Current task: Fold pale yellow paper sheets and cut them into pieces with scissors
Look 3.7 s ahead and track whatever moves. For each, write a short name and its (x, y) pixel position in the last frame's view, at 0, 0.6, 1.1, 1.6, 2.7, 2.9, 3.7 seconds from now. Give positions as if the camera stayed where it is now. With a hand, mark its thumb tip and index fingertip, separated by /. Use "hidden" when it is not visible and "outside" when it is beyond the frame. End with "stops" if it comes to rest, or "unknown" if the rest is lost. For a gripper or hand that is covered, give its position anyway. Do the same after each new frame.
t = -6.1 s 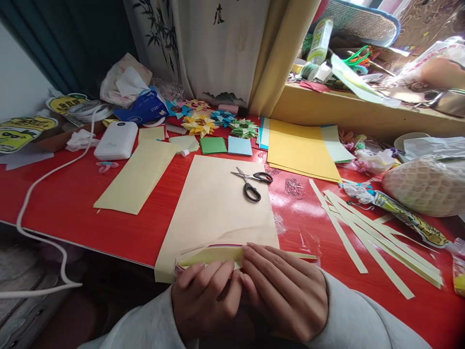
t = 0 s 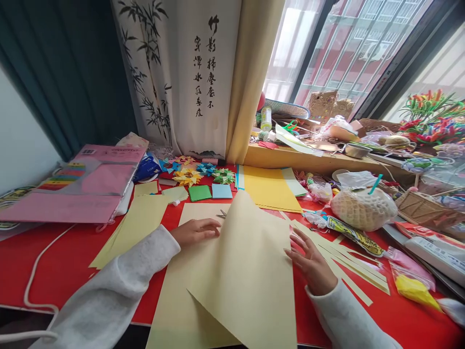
pale yellow paper sheet: (251, 271) (345, 291) (339, 288) (235, 274) (228, 274) (220, 277) (224, 248)
black-handled scissors: (222, 214) (222, 214) (230, 206) (191, 210) (320, 266) stops
left hand: (216, 231)/(222, 225) (223, 230)/(225, 214) (215, 201)/(216, 207) (166, 228)/(169, 230) (178, 312)/(206, 314) (203, 305)/(225, 306) (225, 228)/(220, 232)
right hand: (289, 247)/(294, 228) (400, 285)/(376, 249) (381, 275)/(360, 243) (260, 233)/(257, 212) (296, 295)/(295, 265) (273, 341)/(262, 301) (270, 280)/(253, 256)

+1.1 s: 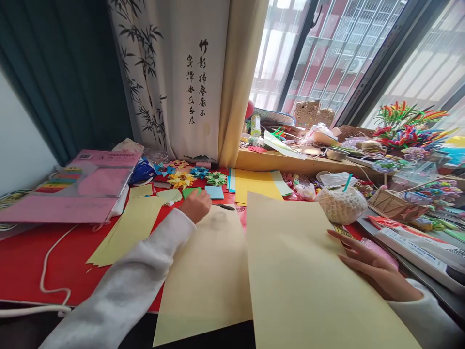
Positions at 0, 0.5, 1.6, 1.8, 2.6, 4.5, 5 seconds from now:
pale yellow paper sheet: (312, 271) (223, 266) (217, 263) (210, 265) (213, 238) (217, 236) (217, 236)
black-handled scissors: (221, 206) (183, 208) (301, 257) stops
left hand: (206, 200)/(207, 206) (160, 222)/(163, 225) (170, 294)/(195, 295) (192, 284)/(212, 285) (215, 225)/(211, 229) (218, 219)/(214, 220) (218, 219)/(214, 220)
right hand: (342, 256)/(330, 232) (247, 228)/(245, 210) (277, 280)/(276, 254) (255, 319)/(246, 285) (250, 261)/(236, 242) unknown

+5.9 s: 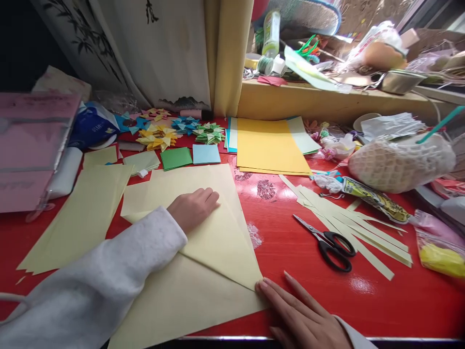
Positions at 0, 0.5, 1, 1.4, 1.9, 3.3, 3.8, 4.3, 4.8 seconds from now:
pale yellow paper sheet: (207, 233) (196, 225) (196, 225) (191, 230) (207, 252) (211, 266) (217, 251) (220, 250) (213, 254)
black-handled scissors: (328, 242) (328, 242) (328, 242) (328, 242) (326, 243) (299, 213) (245, 174) (240, 178) (239, 180)
left hand: (217, 201)/(209, 201) outside/(255, 292) (155, 269)/(159, 231) (142, 256)/(132, 227) (150, 270)/(157, 235) (190, 235)/(207, 226) (216, 207)/(222, 207) (219, 201)/(231, 193) (125, 286)/(158, 265)
right hand: (271, 322)/(259, 286) (275, 330)/(261, 295) (277, 335)/(265, 298) (286, 341)/(271, 313) (352, 275)/(345, 248) (313, 251)/(296, 206) (241, 179)/(242, 174) (240, 185)/(238, 178) (239, 185)/(238, 181)

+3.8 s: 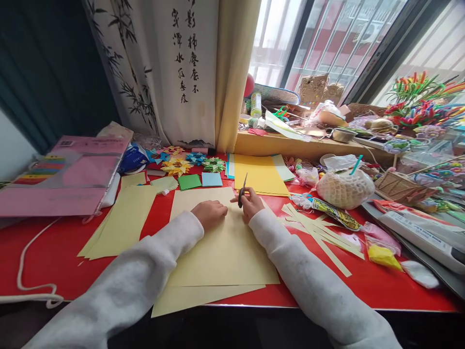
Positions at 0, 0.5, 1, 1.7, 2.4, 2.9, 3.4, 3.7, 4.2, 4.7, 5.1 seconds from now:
pale yellow paper sheet: (222, 247) (223, 249) (219, 248) (215, 246) (219, 255) (223, 251) (222, 239) (221, 235) (223, 234) (224, 218) (218, 208)
black-handled scissors: (241, 193) (238, 197) (237, 198) (237, 199) (251, 193) (251, 190) (259, 186) (259, 187) (257, 193) (264, 187) (272, 184)
left hand: (222, 215)/(225, 216) (223, 211)/(231, 206) (163, 261)/(183, 250) (115, 345)/(136, 293) (215, 223)/(214, 217) (226, 215)/(222, 214) (217, 204)/(222, 196) (216, 203)/(221, 196) (218, 209)/(219, 187) (216, 212)/(216, 191) (208, 206)/(210, 204)
right hand: (239, 195)/(239, 192) (238, 200)/(236, 196) (237, 200)/(237, 198) (239, 202)/(236, 198) (248, 188)/(247, 188) (245, 189)/(247, 184) (255, 185)/(256, 182) (255, 184)/(254, 187) (249, 199)/(250, 191) (255, 193)/(258, 186) (262, 180)/(266, 181)

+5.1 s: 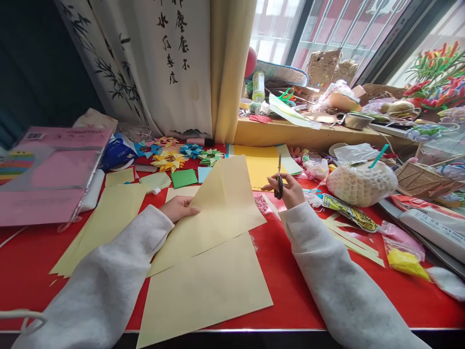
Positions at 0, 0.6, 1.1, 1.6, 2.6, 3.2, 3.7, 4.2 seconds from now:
pale yellow paper sheet: (217, 211) (201, 172) (196, 174) (200, 165) stops
black-handled scissors: (279, 181) (264, 197) (247, 217) (246, 219) (244, 222) stops
left hand: (204, 211)/(207, 207) (181, 185)/(185, 176) (179, 184)/(181, 177) (175, 181)/(178, 172) (178, 183)/(182, 173) stops
right hand: (268, 179)/(272, 178) (251, 203)/(253, 186) (237, 226)/(234, 216) (237, 224)/(231, 219) (234, 228)/(228, 222) (234, 229)/(228, 224) stops

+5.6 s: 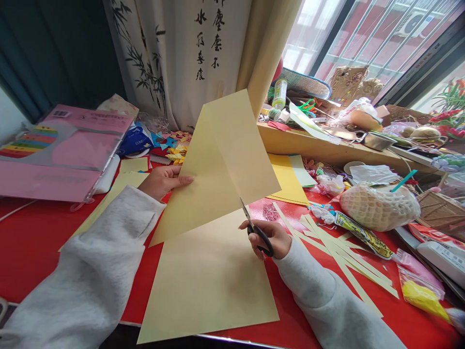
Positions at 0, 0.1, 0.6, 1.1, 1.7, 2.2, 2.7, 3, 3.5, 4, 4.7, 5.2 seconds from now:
pale yellow paper sheet: (219, 165) (219, 165) (218, 168) (219, 176) (218, 176) (222, 177) (222, 177) (223, 177) (224, 183) (223, 179) stops
left hand: (196, 178)/(199, 171) (197, 178)/(199, 171) (195, 181)/(199, 172) (196, 183)/(199, 178) (196, 185)/(199, 178) (199, 185)/(203, 178) (200, 186)/(204, 179) (201, 186)/(205, 179) (206, 191)/(208, 172) (203, 196)/(208, 187) stops

